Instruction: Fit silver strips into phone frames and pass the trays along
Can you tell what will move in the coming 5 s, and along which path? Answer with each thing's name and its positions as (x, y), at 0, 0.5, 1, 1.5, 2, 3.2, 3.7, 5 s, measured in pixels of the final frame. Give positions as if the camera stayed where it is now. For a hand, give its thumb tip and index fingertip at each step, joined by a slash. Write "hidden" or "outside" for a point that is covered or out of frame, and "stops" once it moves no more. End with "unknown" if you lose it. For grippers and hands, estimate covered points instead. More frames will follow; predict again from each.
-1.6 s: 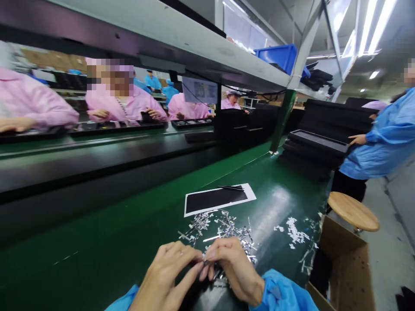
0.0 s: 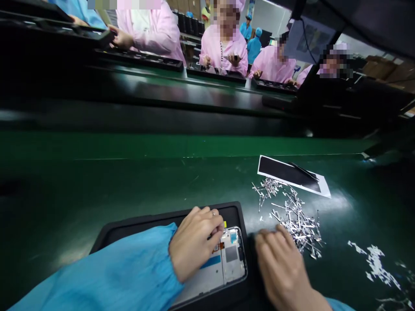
thin silver strip: (219, 225) (226, 235) (228, 233) (229, 231) (222, 230) stops
left hand: (220, 228)/(219, 241) (224, 225)/(222, 238) (223, 225)/(223, 238) (224, 224)/(224, 238) (214, 227)/(218, 238) (213, 231)/(220, 236) stops
right hand: (272, 251)/(256, 240) (239, 266)/(225, 258) (237, 271)/(224, 260) (237, 268)/(225, 257) (234, 270)/(222, 252) (235, 266)/(224, 255) stops

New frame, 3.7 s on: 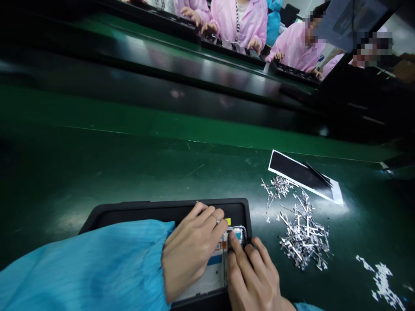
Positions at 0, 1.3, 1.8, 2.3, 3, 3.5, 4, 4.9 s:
left hand: (215, 230)/(226, 235) (214, 230)/(226, 234) (211, 233)/(225, 234) (210, 230)/(226, 231) (212, 231)/(226, 234) (214, 231)/(225, 233) (215, 231)/(228, 235) (211, 231)/(221, 242)
right hand: (240, 271)/(227, 256) (240, 270)/(226, 256) (239, 266)/(226, 254) (238, 267)/(227, 258) (239, 268)/(226, 254) (238, 269)/(226, 255) (233, 256)/(224, 250) (230, 250)/(221, 245)

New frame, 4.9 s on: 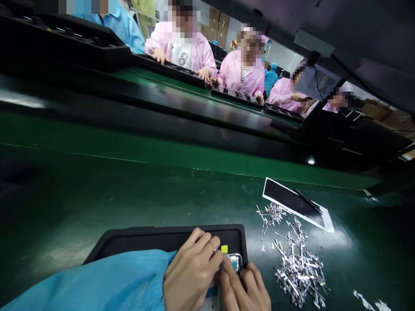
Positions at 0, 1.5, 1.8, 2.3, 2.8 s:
left hand: (210, 259)/(219, 272) (197, 257)/(202, 265) (200, 258)/(201, 265) (199, 254)/(202, 266) (199, 245)/(203, 257)
right hand: (228, 280)/(219, 276) (230, 284)/(221, 277) (219, 292)/(209, 282) (218, 294)/(207, 280) (217, 293)/(207, 285)

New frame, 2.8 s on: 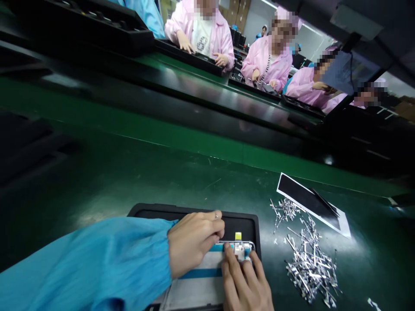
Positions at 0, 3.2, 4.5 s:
pile of silver strips: (310, 262) (310, 262) (304, 255)
right hand: (233, 274)/(222, 265) outside/(337, 300) (306, 240)/(299, 238)

